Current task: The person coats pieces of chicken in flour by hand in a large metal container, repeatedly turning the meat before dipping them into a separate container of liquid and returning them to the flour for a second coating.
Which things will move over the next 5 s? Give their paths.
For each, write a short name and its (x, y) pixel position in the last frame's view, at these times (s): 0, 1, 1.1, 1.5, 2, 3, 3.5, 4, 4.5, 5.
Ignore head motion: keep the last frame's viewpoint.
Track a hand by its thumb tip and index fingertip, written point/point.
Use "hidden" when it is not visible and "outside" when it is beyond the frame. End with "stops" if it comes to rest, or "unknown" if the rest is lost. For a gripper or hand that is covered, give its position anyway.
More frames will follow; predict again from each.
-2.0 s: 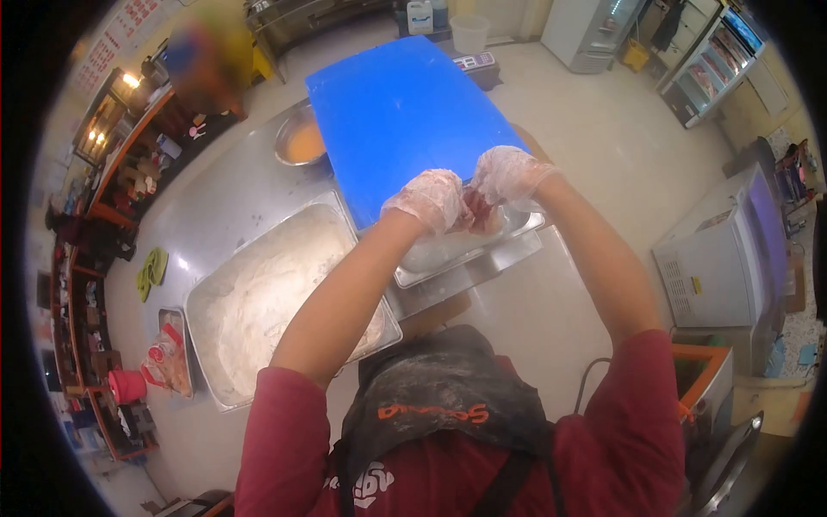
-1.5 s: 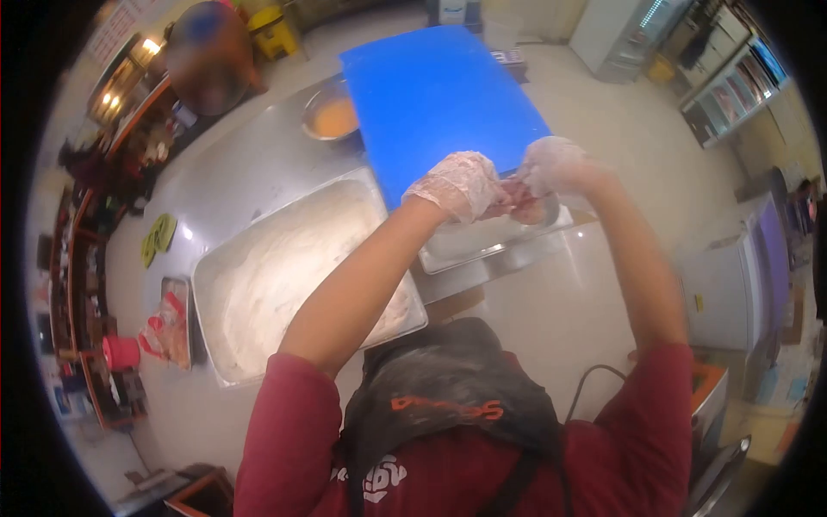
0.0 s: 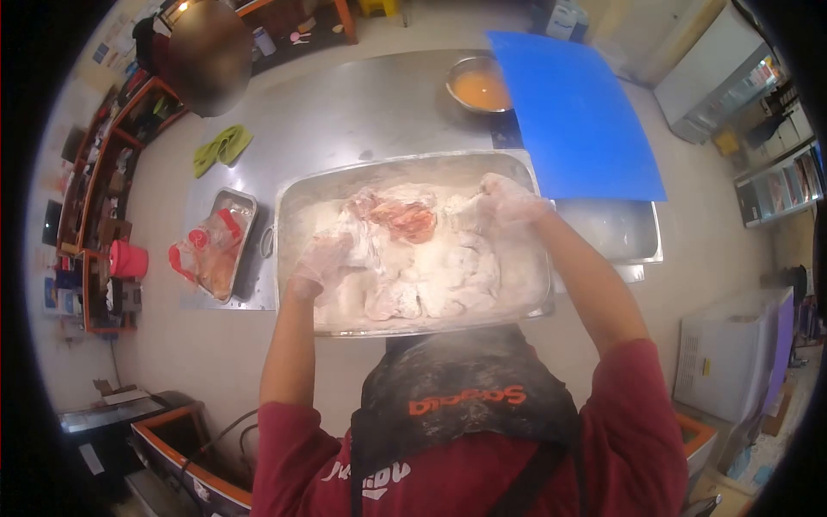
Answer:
floured chicken piece: (358, 246) (371, 256) (376, 254) (377, 244) (419, 269) (374, 274) (382, 279) (388, 279) (387, 246) (433, 215)
floured chicken piece: (470, 213) (478, 261) (478, 263) (471, 248) (453, 252) (474, 175) (480, 239) (462, 223) (447, 221) (471, 227)
left hand: (357, 264)/(346, 256) (371, 256)/(367, 245) (372, 258)/(369, 249) (377, 252)/(383, 237) (410, 272)/(414, 263) (354, 285)/(358, 263) (365, 294)/(370, 271) (378, 289)/(374, 269) (386, 250)/(383, 240) (429, 233)/(428, 220)
right hand: (485, 209)/(484, 194) (482, 284)/(475, 273) (483, 285)/(473, 273) (465, 251)/(464, 239) (437, 259)/(429, 250) (478, 179)/(471, 170) (471, 248)/(482, 233) (466, 240)/(472, 219) (455, 224)/(446, 220) (487, 204)/(488, 200)

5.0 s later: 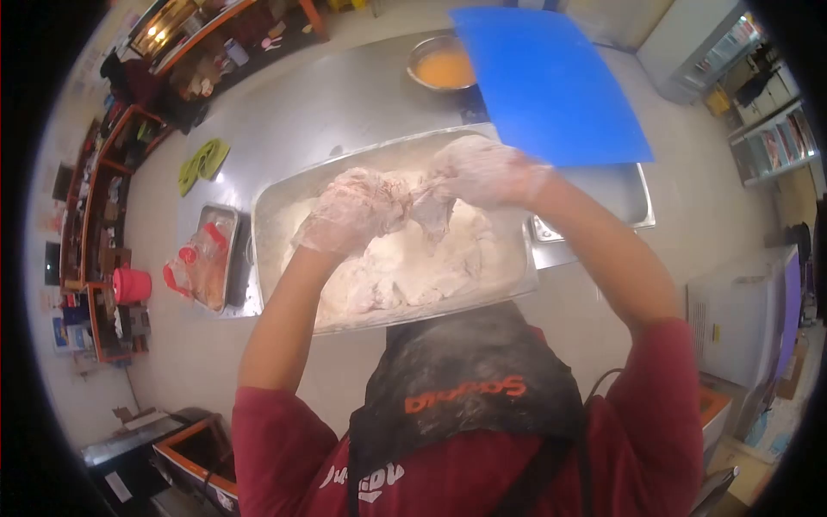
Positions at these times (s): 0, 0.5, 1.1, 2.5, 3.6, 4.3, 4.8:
floured chicken piece: (390, 203) (602, 192) (578, 203) (622, 198) (336, 232) stops
floured chicken piece: (433, 211) (610, 202) (594, 207) (644, 196) (399, 206) stops
floured chicken piece: hidden hidden hidden hidden (383, 283) (461, 261) (390, 223)
floured chicken piece: hidden hidden hidden hidden (470, 249) (496, 223) (462, 210)
left hand: (388, 222)/(386, 208) (599, 188)/(593, 180) (571, 206)/(570, 204) (625, 193)/(612, 188) (387, 278)/(384, 270) (474, 261)/(460, 252) (383, 216)/(393, 201)
right hand: (438, 185)/(444, 180) (623, 191)/(622, 193) (610, 196)/(607, 191) (642, 182)/(640, 192) (471, 233)/(466, 222) (491, 224)/(491, 220) (458, 217)/(462, 204)

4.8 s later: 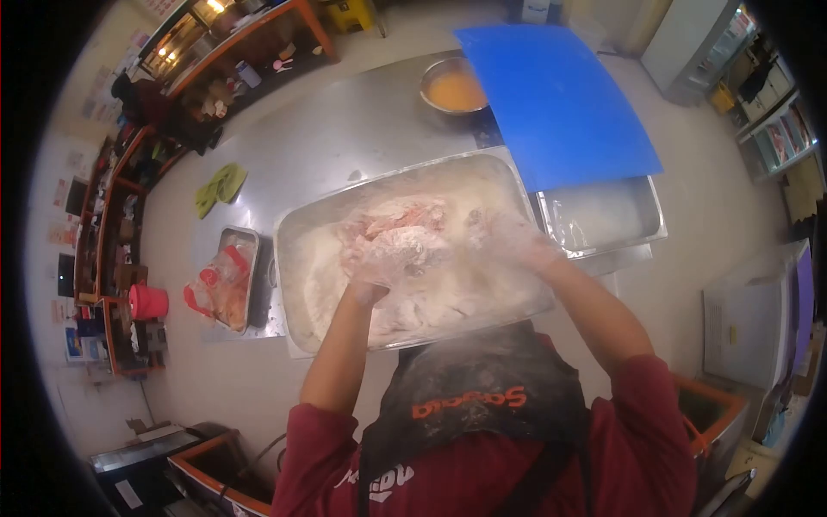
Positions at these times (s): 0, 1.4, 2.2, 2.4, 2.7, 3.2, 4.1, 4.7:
floured chicken piece: (411, 248) (435, 254) (480, 247) (489, 262) (493, 266) (465, 271) (433, 289) (396, 308)
floured chicken piece: (481, 234) (496, 210) (505, 221) (509, 232) (500, 236) (499, 234) (483, 253) (468, 274)
left hand: (404, 242)/(413, 226) (429, 256)/(428, 224) (500, 282)/(494, 264) (513, 293)/(510, 269) (522, 302)/(521, 286) (476, 288)/(469, 283) (442, 257)/(437, 225) (419, 271)/(434, 226)
right hand: (477, 242)/(481, 228) (498, 202)/(506, 204) (504, 217)/(507, 208) (507, 217)/(512, 211) (505, 224)/(508, 215) (498, 223)/(505, 218) (485, 262)/(489, 245) (469, 280)/(475, 265)

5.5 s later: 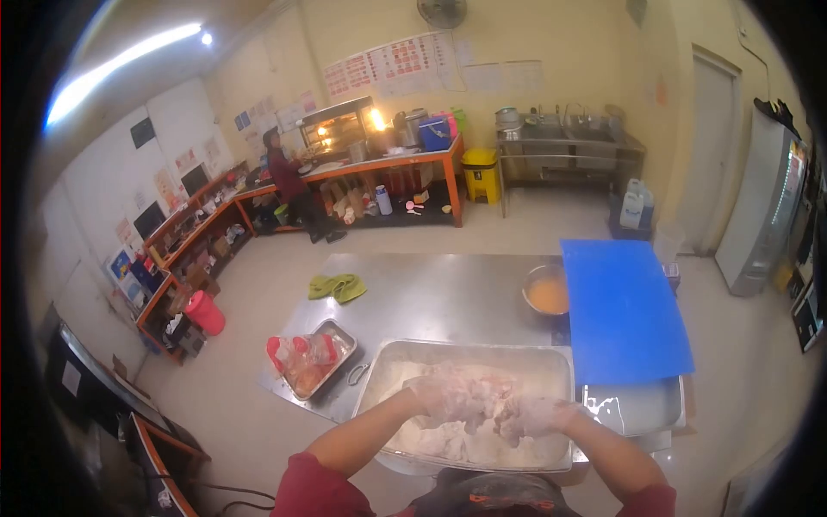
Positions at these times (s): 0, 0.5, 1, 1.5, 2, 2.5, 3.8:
floured chicken piece: (470, 408) (586, 387) (631, 406) (629, 411) (633, 407) (628, 411) (597, 404)
floured chicken piece: (510, 424) (632, 392) (653, 403) (645, 406) (657, 406) (667, 399) (639, 384)
left hand: (476, 415)/(486, 411) (604, 380)/(596, 393) (624, 405)/(627, 405) (627, 413)/(625, 414) (632, 414)/(628, 413) (628, 407)/(625, 405) (589, 399)/(591, 398)
right hand: (502, 432)/(502, 419) (638, 385)/(638, 376) (653, 397)/(658, 398) (642, 404)/(645, 404) (659, 410)/(661, 408) (674, 389)/(672, 389) (653, 372)/(654, 367)

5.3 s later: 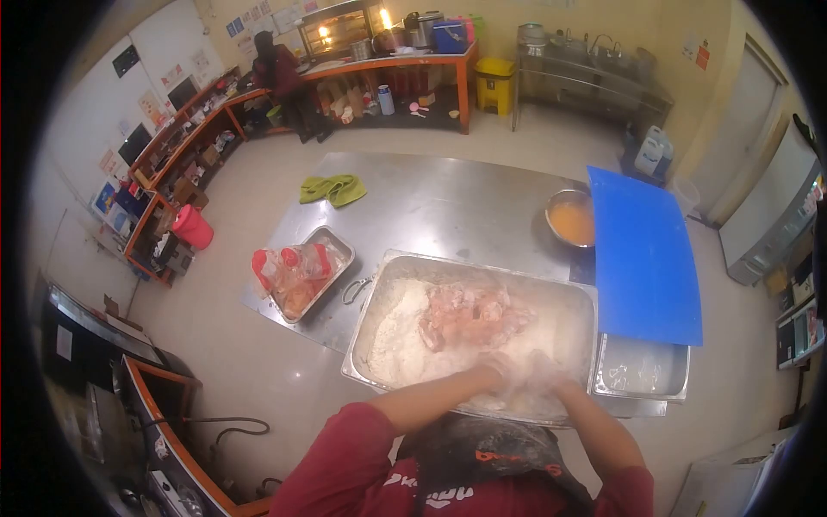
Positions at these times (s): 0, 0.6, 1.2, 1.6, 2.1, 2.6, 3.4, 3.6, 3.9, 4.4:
floured chicken piece: (507, 374) (480, 367) (466, 374) (455, 375) (458, 375) (464, 367) (622, 356) (618, 360) (612, 367) (622, 367)
floured chicken piece: (532, 375) (542, 371) (513, 380) (525, 379) (530, 383) (514, 376) (664, 374) (668, 374) (642, 377) (656, 373)
left hand: (505, 387)/(504, 380) (487, 366)/(487, 363) (471, 373)/(473, 367) (456, 377)/(457, 369) (459, 381)/(466, 370) (484, 363)/(489, 359) (640, 365)/(646, 360) (637, 363)/(643, 355) (627, 369)/(630, 365) (642, 366)/(638, 361)
right hand: (525, 383)/(533, 362) (548, 376)/(546, 353) (512, 390)/(520, 383) (534, 376)/(527, 362) (532, 384)/(535, 383) (522, 375)/(525, 376) (668, 362)/(674, 369) (671, 364)/(674, 367) (648, 370)/(646, 369) (662, 367)/(664, 362)

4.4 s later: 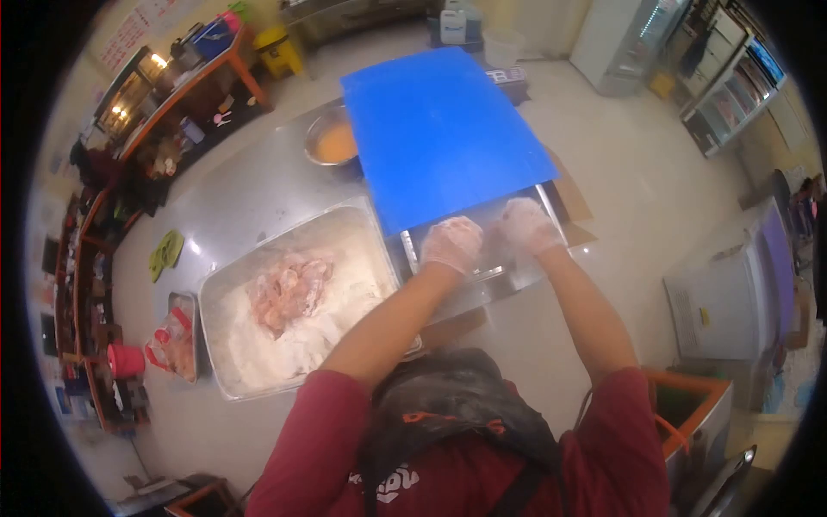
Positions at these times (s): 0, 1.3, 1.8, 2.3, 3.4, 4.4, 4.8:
floured chicken piece: (470, 248) (273, 303) (270, 311) stops
floured chicken piece: (507, 238) (295, 290) stops
floured chicken piece: hidden hidden (339, 327) (319, 321) (314, 353) (289, 341) (370, 282)
floured chicken piece: hidden hidden (361, 312) (345, 322) (366, 336) (338, 325) (430, 268)
left hand: (469, 244)/(464, 239) (265, 300)/(264, 295) (346, 328)/(349, 329) (313, 328)/(323, 319) (310, 352)/(314, 351) (277, 311)/(276, 295) (370, 272)/(373, 254)
right hand: (503, 229)/(507, 222) (315, 265)/(319, 255) (362, 324)/(359, 311) (346, 337)/(351, 324) (370, 330)/(376, 322) (338, 323)/(341, 323) (444, 266)/(429, 256)

